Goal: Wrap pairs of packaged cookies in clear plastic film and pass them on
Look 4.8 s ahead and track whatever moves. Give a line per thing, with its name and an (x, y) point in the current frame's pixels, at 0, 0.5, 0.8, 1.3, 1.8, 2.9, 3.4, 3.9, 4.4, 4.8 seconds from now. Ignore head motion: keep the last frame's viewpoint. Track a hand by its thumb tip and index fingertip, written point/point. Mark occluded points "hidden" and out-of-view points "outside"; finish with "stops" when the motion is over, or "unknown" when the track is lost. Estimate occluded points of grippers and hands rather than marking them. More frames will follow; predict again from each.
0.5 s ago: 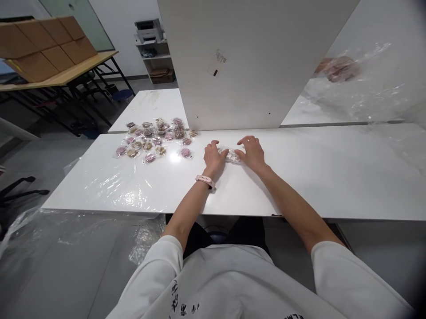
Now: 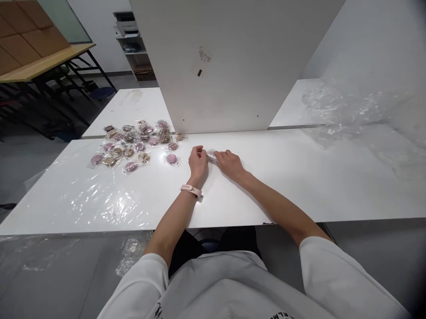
cookie pair bundled in clear film: (212, 158) (252, 136) (276, 124) (279, 125) stops
clear plastic film sheet: hidden hidden (327, 140) (340, 146) (231, 187) (228, 199) (223, 188) stops
tan packaged cookie: (144, 158) (144, 158) (144, 158) (144, 158) (144, 158) (144, 158) hidden hidden hidden (223, 181)
pink packaged cookie: hidden hidden hidden hidden hidden hidden hidden hidden (155, 161) (224, 179)
left hand: (203, 151)/(204, 149) (204, 153)/(206, 150) (204, 154)/(207, 151) (205, 155)/(207, 151) (219, 166)/(217, 165) (186, 250)/(185, 251) (166, 174)/(169, 159) (154, 157)/(158, 150) (160, 165)/(155, 158) (230, 185)/(224, 172)

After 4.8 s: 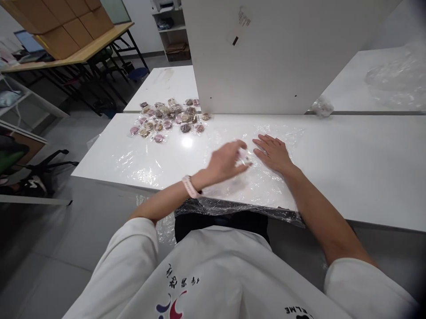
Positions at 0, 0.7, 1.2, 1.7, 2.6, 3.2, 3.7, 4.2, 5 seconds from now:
clear plastic film sheet: (243, 170) (240, 170) (244, 170) (246, 176) (259, 167) (248, 161) (242, 167) (242, 168) (248, 156)
tan packaged cookie: (242, 159) (246, 178) (246, 178) hidden hidden (247, 175) (247, 178) (249, 171) (251, 159)
pink packaged cookie: (244, 158) (253, 183) (263, 181) (233, 177) (238, 179) (235, 172) (234, 177) (239, 171) (239, 152)
left hand: (249, 162)/(245, 150) (176, 208)/(175, 212) (209, 206)/(211, 208) (209, 212)/(216, 218) (238, 187)/(246, 168) (235, 167)/(230, 163) (229, 174)/(227, 176) (232, 176)/(237, 168) (245, 158)/(238, 139)
right hand: (256, 149)/(252, 141) (260, 148)/(257, 141) (263, 187)/(258, 178) (235, 186)/(229, 176) (241, 199)/(238, 181) (252, 170)/(255, 169) (255, 179)/(257, 182) (247, 181)/(246, 169) (257, 154)/(252, 154)

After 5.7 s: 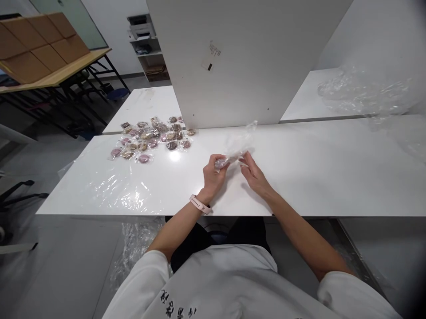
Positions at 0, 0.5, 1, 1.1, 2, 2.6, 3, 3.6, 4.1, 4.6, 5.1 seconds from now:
clear plastic film sheet: (233, 156) (243, 171) (280, 125) (287, 116) (287, 116) (287, 116) (287, 116) hidden hidden hidden hidden
clear plastic film sheet: hidden hidden hidden (358, 97) (324, 132) (250, 186) (256, 179) (259, 174) stops
dark brown round packaged cookie: (172, 145) (172, 145) (172, 145) (172, 145) (172, 145) (172, 145) (172, 145) (172, 145) (174, 147) (176, 149) (238, 181)
golden brown packaged cookie: (171, 136) (171, 136) (171, 136) (171, 136) (171, 136) (171, 136) (171, 136) (171, 136) (173, 140) (176, 145) (247, 175)
pinkish round packaged cookie: (186, 144) (186, 144) (186, 144) (186, 144) (186, 144) (186, 144) (186, 144) (190, 148) (194, 151) stops
left hand: (229, 163)/(223, 159) (241, 178)/(235, 159) (230, 168)/(233, 162) (229, 168)/(233, 163) (233, 161)/(233, 159) (199, 232)/(203, 222) (231, 212)/(231, 189) (206, 157)/(201, 146) (191, 153)/(190, 149) (182, 148)/(186, 146) (248, 203)/(255, 186)
right hand: (240, 168)/(237, 155) (252, 176)/(248, 167) unknown

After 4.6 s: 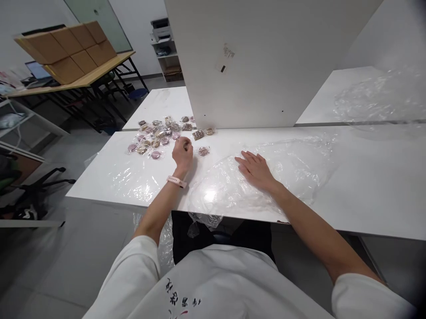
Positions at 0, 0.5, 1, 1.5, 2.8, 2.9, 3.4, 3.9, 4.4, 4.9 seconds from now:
clear plastic film sheet: (266, 177) (266, 177) (273, 184) (263, 179) (263, 172) (263, 172) (260, 172) (251, 170) (258, 162) (244, 180)
dark brown round packaged cookie: (186, 146) (245, 182) (242, 199) (244, 181) (239, 171) (239, 170) hidden hidden hidden hidden
golden brown packaged cookie: (186, 143) (254, 177) (255, 189) hidden hidden (250, 172) hidden hidden hidden hidden
left hand: (192, 146)/(195, 144) (253, 205)/(261, 188) (216, 216)/(224, 213) (237, 193)/(252, 186) (233, 169)/(233, 166) (228, 168)/(231, 161) (250, 175)/(250, 164) (253, 178)/(239, 168) (248, 189)/(257, 186) unknown
right hand: (240, 166)/(235, 158) (271, 152)/(263, 147) (265, 219)/(262, 222) (255, 178)/(255, 180) (257, 172)/(256, 176) (257, 169)/(256, 174) (262, 171)/(256, 171) (263, 170)/(265, 171) (282, 155)/(260, 156) (257, 185)/(249, 181)

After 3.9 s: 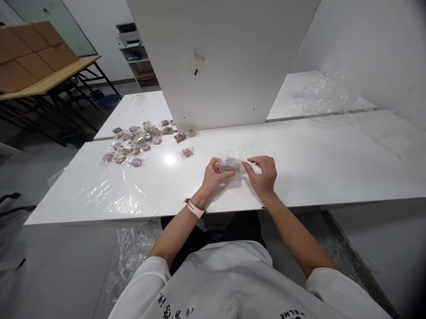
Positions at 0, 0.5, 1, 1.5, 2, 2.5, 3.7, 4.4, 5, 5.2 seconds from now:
clear plastic film sheet: (233, 166) (239, 158) (229, 176) (225, 177) (296, 111) hidden hidden hidden hidden hidden
large clear plastic film sheet: hidden hidden hidden hidden hidden (334, 93) (276, 161) (259, 169) stops
pinkish round packaged cookie: (187, 153) (187, 153) (187, 153) (187, 153) (187, 153) (187, 153) (187, 153) (187, 153) (179, 143) (219, 176)
brown square packaged cookie: (180, 137) (180, 137) (180, 137) (180, 137) (180, 137) (180, 137) (180, 137) (178, 139) (176, 141) (218, 175)
left hand: (235, 173)/(222, 165) (233, 184)/(240, 180) unknown
right hand: (243, 164)/(246, 165) (257, 149)/(240, 152) (240, 178)/(233, 176) (244, 185)/(220, 185) (299, 106)/(296, 112) (293, 113)/(294, 109) (332, 135)/(323, 135) (210, 189)/(204, 176) (217, 170)/(209, 164) (231, 151)/(221, 151)

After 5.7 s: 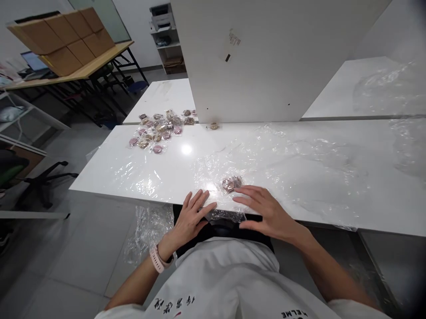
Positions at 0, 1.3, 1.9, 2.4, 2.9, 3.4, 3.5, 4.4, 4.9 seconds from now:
large clear plastic film sheet: (280, 175) (282, 174) (282, 176) (277, 179) (289, 178) (292, 180) (292, 180) (255, 166) (234, 158)
pinkish round packaged cookie: (228, 185) (226, 176) (227, 187) (229, 187) (236, 190) (244, 194) (244, 194) (240, 184) (238, 179)
left hand: (208, 220)/(216, 200) (217, 177)/(221, 170) (222, 194)/(222, 180) (184, 180)/(183, 180) (246, 205)/(250, 187) (232, 196)/(247, 190) (231, 195)/(246, 190) (240, 198)/(245, 200) (242, 173)/(237, 174)
right hand: (242, 206)/(234, 189) (240, 184)/(234, 174) (239, 190)/(236, 178) (241, 192)/(239, 186) (245, 199)/(239, 190) (325, 220)/(309, 226) (327, 211)/(321, 220) unknown

